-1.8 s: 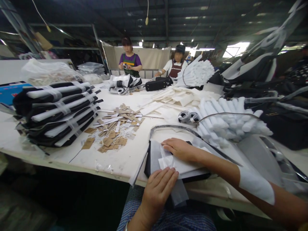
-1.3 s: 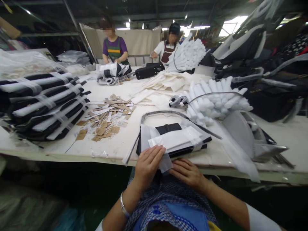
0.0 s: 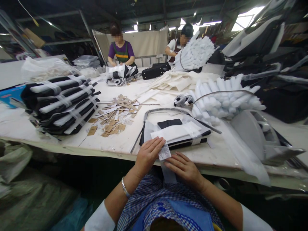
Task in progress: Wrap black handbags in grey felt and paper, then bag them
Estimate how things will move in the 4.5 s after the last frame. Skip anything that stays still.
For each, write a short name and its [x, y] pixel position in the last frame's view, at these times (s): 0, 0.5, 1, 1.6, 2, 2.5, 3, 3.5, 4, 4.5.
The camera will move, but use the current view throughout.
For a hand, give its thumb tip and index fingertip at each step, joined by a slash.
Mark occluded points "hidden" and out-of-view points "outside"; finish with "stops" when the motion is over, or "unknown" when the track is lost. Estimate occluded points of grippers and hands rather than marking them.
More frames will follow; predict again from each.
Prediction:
translucent white wrapping strip: [167, 168] [167, 166] [169, 173] [169, 154] [171, 151] [170, 166] [169, 172] [166, 154] [160, 140] [161, 137]
left hand: [158, 149]/[165, 141] [159, 150]/[165, 141] [160, 151]/[166, 141] [160, 152]/[165, 142] [155, 148]/[161, 139] [161, 149]/[164, 142] [160, 149]/[163, 143] [159, 150]/[164, 144] [154, 150]/[159, 146] [156, 148]/[163, 141]
right hand: [174, 168]/[166, 165] [173, 173]/[165, 170] [177, 180]/[168, 177] [171, 149]/[161, 143] [171, 149]/[164, 144] [176, 164]/[166, 161] [178, 175]/[167, 171] [172, 149]/[160, 146] [161, 133]/[161, 134] [159, 132]/[159, 125]

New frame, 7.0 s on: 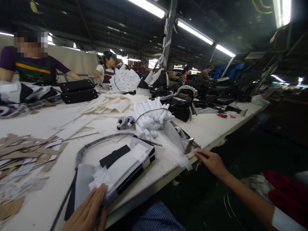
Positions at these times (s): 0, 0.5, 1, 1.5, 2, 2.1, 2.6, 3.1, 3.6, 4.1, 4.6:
translucent white wrapping strip: hidden [102, 188] [103, 187] [104, 183] [100, 184] [100, 183] [100, 185] [101, 181] [101, 184] [103, 186] [99, 186]
piece of clear tape: [193, 153] [110, 183] [79, 188] [79, 188] [79, 181] [81, 180] [78, 181] [85, 174] [90, 180] [90, 180] hidden
right hand: [194, 154]/[193, 153] [129, 181]/[129, 181] [102, 181]/[102, 179] [101, 180]/[100, 178] [97, 178]/[98, 166] [97, 176]/[98, 165] [92, 176]/[89, 163] [93, 170]/[95, 169] [92, 162]/[90, 162] [91, 178]/[89, 167] [118, 151]/[116, 145]

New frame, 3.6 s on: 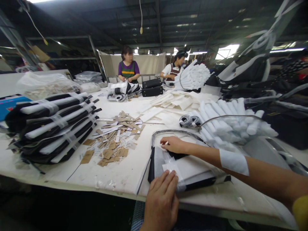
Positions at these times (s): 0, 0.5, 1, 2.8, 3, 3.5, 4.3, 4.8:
black handbag wrapped in felt and paper: [185, 167] [185, 167] [185, 168] [173, 170] [172, 177] [180, 215] [192, 224] [201, 228]
rolled black strap in white wrap: [185, 121] [185, 121] [185, 121] hidden [218, 110] [166, 142] [157, 140] [154, 141]
left hand: [170, 192]/[179, 177] [170, 194]/[179, 177] [165, 188]/[172, 173] [124, 155]/[132, 140] [123, 141]/[140, 138] [191, 144]/[179, 143] [199, 154]/[170, 141] [206, 162]/[181, 159]
right hand: [163, 147]/[160, 146] [162, 160]/[159, 150] [191, 150]/[187, 142] [185, 115]/[186, 111] [225, 112]/[224, 105] [179, 166]/[173, 148] [196, 167]/[176, 145] [186, 160]/[176, 147]

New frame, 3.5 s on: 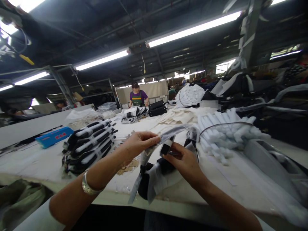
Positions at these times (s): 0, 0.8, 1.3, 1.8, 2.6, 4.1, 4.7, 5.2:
black handbag wrapped in felt and paper: [163, 175] [169, 179] [172, 179] [172, 169] [170, 171] [163, 176] [165, 174] [170, 175]
rolled black strap in white wrap: [166, 149] [158, 147] [156, 148] [158, 148] hidden hidden hidden hidden
brown and white paper strip: hidden hidden hidden hidden [206, 169] [161, 136] [160, 134] [164, 139]
left hand: [162, 137]/[162, 140] [166, 141]/[157, 140] [168, 143]/[163, 149] [166, 141]/[160, 146] [170, 143]/[165, 148] [171, 148]/[168, 136] [171, 147]/[167, 144] [168, 150]/[166, 149]
right hand: [164, 154]/[163, 146] [164, 146]/[160, 141] [163, 146]/[161, 143] [215, 168]/[216, 164] [201, 164]/[198, 167] [170, 144]/[166, 150] [175, 152]/[171, 142] [173, 146]/[170, 147]

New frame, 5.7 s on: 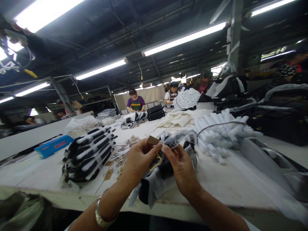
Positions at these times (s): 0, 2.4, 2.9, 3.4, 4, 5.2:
black handbag wrapped in felt and paper: [164, 175] [166, 167] [162, 170] [168, 169] [160, 175] [166, 175]
brown and white paper strip: [154, 141] [158, 147] [156, 147] [159, 145] [160, 147] [163, 150]
left hand: [162, 145]/[160, 145] [158, 150]/[156, 144] [159, 150]/[155, 144] [160, 147]/[157, 143] [162, 150]/[159, 145] [166, 151]/[163, 149]

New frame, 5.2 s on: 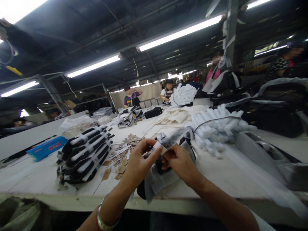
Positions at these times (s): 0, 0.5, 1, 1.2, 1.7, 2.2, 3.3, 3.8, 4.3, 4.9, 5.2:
black handbag wrapped in felt and paper: [164, 173] [163, 174] [160, 168] [156, 166] [169, 151] hidden [160, 161] [160, 161] [160, 162] [169, 164] [166, 166]
rolled black strap in white wrap: hidden hidden hidden [148, 151] [165, 143] hidden [148, 150] [148, 150] [149, 147] hidden hidden
brown and white paper strip: [160, 148] [160, 149] [156, 145] [156, 137] hidden hidden hidden hidden hidden hidden hidden
brown hang tag with string: hidden hidden hidden hidden hidden [130, 145] [155, 139] [166, 147] [171, 152] [162, 152] [162, 153]
left hand: [163, 150]/[160, 148] [161, 149]/[158, 145] [150, 145]/[139, 127] [133, 148]/[135, 138] [149, 164]/[151, 155] [134, 145]/[133, 143] [151, 114]/[153, 113] [147, 142]/[146, 141] [143, 149]/[144, 150] [152, 149]/[154, 145] [152, 149]/[153, 147]
right hand: [161, 151]/[159, 150] [166, 150]/[168, 155] [156, 139]/[158, 149] [159, 138]/[155, 140] [177, 148]/[173, 144] unknown

